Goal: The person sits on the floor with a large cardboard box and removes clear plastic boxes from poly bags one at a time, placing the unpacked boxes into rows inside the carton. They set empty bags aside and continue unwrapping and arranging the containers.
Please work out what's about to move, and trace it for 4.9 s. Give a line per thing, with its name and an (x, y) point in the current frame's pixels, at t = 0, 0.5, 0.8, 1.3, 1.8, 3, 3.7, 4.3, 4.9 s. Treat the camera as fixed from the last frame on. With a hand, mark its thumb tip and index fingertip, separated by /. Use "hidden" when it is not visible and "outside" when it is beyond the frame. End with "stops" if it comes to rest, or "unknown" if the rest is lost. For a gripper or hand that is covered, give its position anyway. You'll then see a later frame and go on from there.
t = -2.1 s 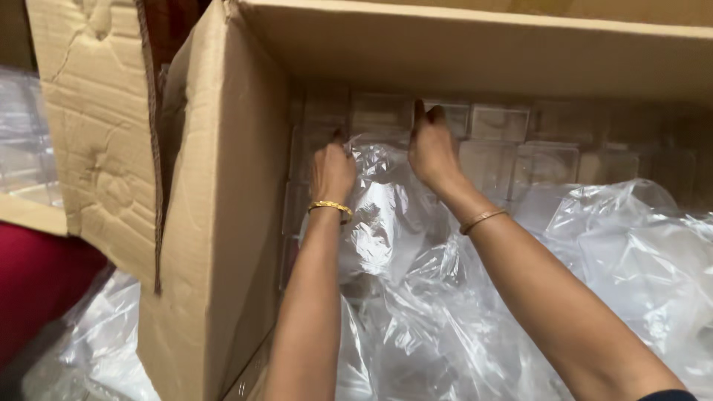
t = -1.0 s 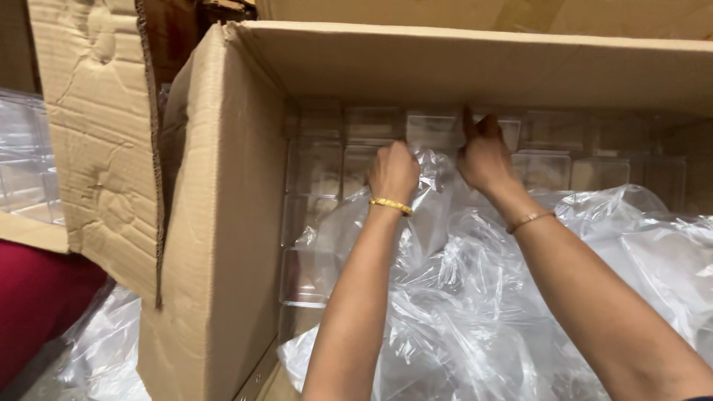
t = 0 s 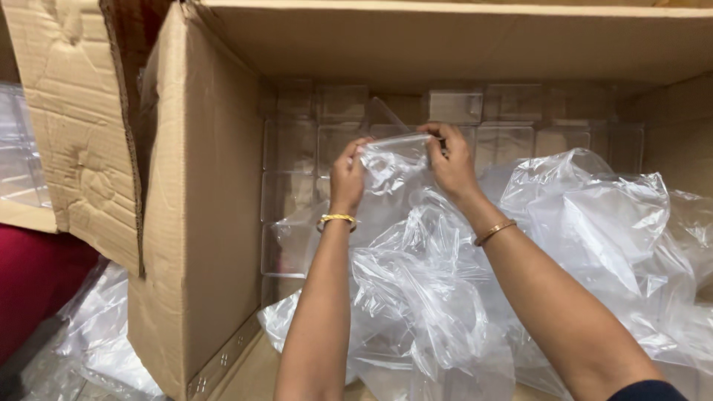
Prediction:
bunch of poly bags with clear boxes: (429, 245) (430, 241) (447, 243) (442, 245) (426, 271) (482, 258) (467, 255) (495, 276) (471, 277)
left hand: (363, 143)/(369, 132) (371, 141)/(376, 135) (412, 121)/(403, 129) (402, 125)/(395, 130) (301, 147)/(316, 147) (410, 190)/(404, 187) (390, 186)/(397, 191) (462, 189)/(457, 207) (371, 189)/(375, 170)
right hand: (430, 141)/(425, 133) (452, 150)/(442, 134) (459, 115)/(475, 90) (444, 136)/(458, 82) (503, 185)/(498, 147) (518, 186)/(503, 184) (449, 205)/(449, 198) (497, 230)/(475, 222) (463, 144)/(453, 127)

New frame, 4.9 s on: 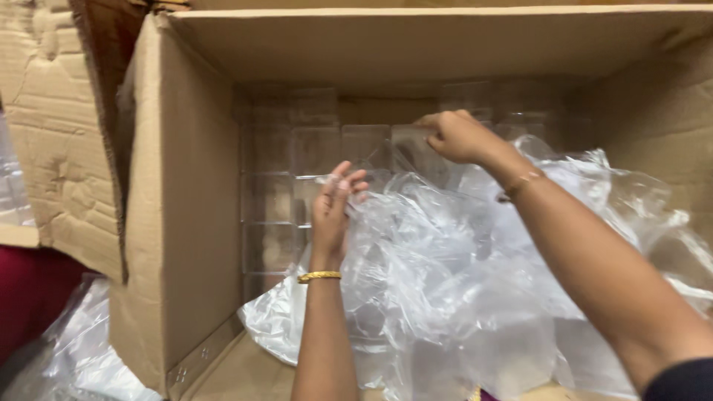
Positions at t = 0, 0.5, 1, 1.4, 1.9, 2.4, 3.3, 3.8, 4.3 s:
bunch of poly bags with clear boxes: (446, 262) (433, 256) (436, 260) (433, 254) (443, 253) (444, 260) (441, 253) (439, 254) (452, 248)
left hand: (346, 185)/(349, 168) (346, 193)/(352, 178) (338, 192)/(350, 178) (356, 182)/(369, 168) (385, 158)/(402, 157) (383, 186)/(393, 177) (393, 170)/(379, 173) (379, 170)/(390, 174) (398, 165)/(404, 173)
right hand: (430, 139)/(420, 124) (410, 147)/(410, 102) (428, 157)/(429, 123) (433, 197)/(423, 168) (422, 188)/(421, 181) (435, 199)/(429, 182) (473, 182)/(462, 164) (456, 173)/(453, 177) (476, 151)/(457, 155)

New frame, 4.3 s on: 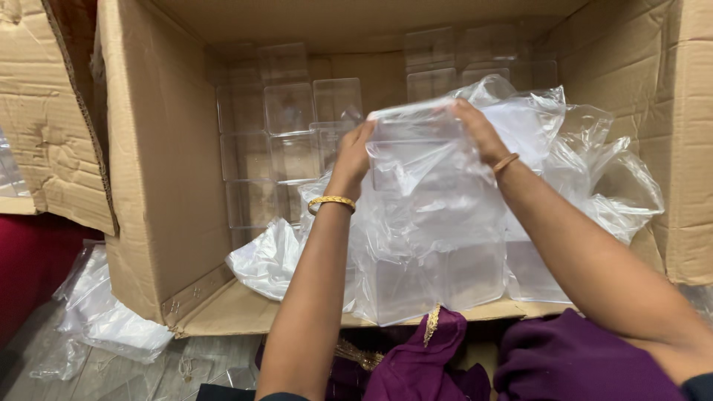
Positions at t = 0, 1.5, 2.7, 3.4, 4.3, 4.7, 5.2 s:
bunch of poly bags with clear boxes: (429, 195) (468, 221) (448, 221) (444, 213) (461, 211) (464, 208) (456, 210)
left hand: (373, 119)/(381, 127) (437, 213)/(436, 189) (420, 209)/(423, 198) (381, 157)/(383, 151) (458, 201)/(464, 156) (441, 207)/(442, 198) (428, 212)/(429, 195)
right hand: (445, 97)/(428, 104) (436, 225)/(429, 204) (419, 224)/(410, 195) (432, 248)/(435, 230) (457, 193)/(452, 174) (518, 180)/(510, 173) (472, 187)/(458, 179)

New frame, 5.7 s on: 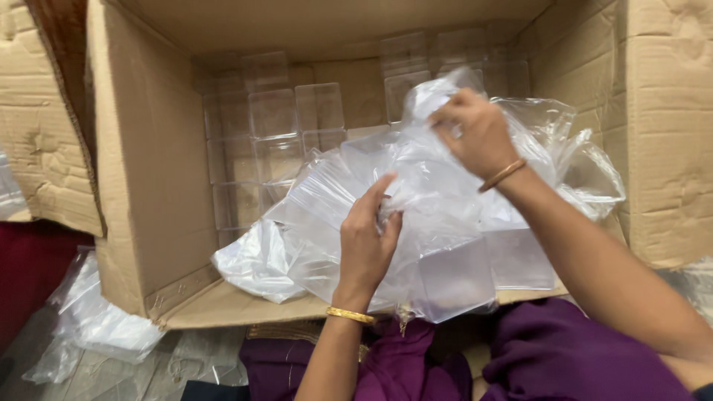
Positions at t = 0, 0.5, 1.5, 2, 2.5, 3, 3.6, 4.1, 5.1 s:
bunch of poly bags with clear boxes: (412, 200) (418, 199) (421, 197) (410, 200) (336, 140) (351, 167) (358, 163) stops
left hand: (398, 215)/(389, 179) (402, 207)/(397, 194) (427, 186)/(419, 139) (408, 188)/(415, 175) (296, 90)/(294, 81) (304, 123)/(303, 117) (327, 121)/(325, 112) (324, 124)/(321, 114) (331, 125)/(329, 112)
right hand: (434, 130)/(436, 125) (512, 101)/(515, 77) (468, 142)/(466, 134) (499, 169)/(474, 154) (545, 216)/(547, 186) (475, 199)/(469, 189) (489, 195)/(487, 187) (507, 196)/(488, 187) (476, 188)/(475, 184)

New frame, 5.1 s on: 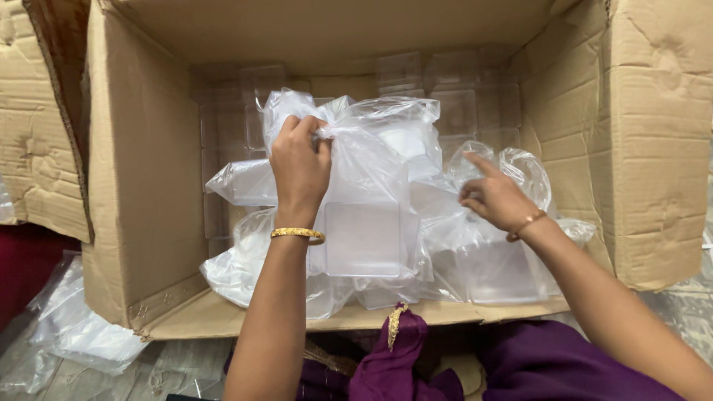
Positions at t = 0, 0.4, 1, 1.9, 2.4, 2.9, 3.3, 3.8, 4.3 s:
bunch of poly bags with clear boxes: (351, 178) (352, 184) (355, 184) (404, 193) (412, 191) (438, 186) (459, 185) (444, 191) (637, 203)
left hand: (325, 137)/(323, 125) (324, 138)/(321, 130) (325, 140)/(323, 130) (423, 175)/(426, 166) (441, 197)/(445, 173) (474, 199)/(488, 175) (503, 182)/(523, 134) (481, 200)/(530, 158) (690, 201)/outside
right hand: (467, 204)/(466, 199) (469, 241)/(449, 204) (494, 216)/(500, 208) (459, 183)/(459, 171) (441, 216)/(437, 166) (470, 165)/(463, 164) (486, 166)/(481, 158) (464, 175)/(464, 167) (696, 135)/(699, 117)

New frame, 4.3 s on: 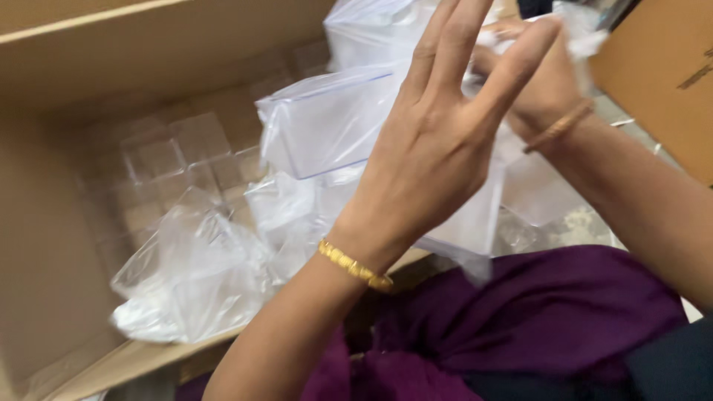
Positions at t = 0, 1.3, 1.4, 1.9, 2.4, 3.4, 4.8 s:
bunch of poly bags with clear boxes: (435, 117) (528, 124) (510, 120) (503, 130) (530, 106) hidden hidden
left hand: (458, 102)/(539, 27) (451, 105)/(447, 105) (455, 106)/(450, 107) (471, 102)/(464, 104) (446, 123)/(470, 85) (264, 219)/(243, 197) (264, 221)/(258, 223)
right hand: (464, 51)/(461, 36) (544, 94)/(551, 88) (531, 93)/(535, 87) (505, 112)/(502, 108) (466, 97)/(464, 84) (270, 244)/(256, 213) (294, 191)/(296, 177)

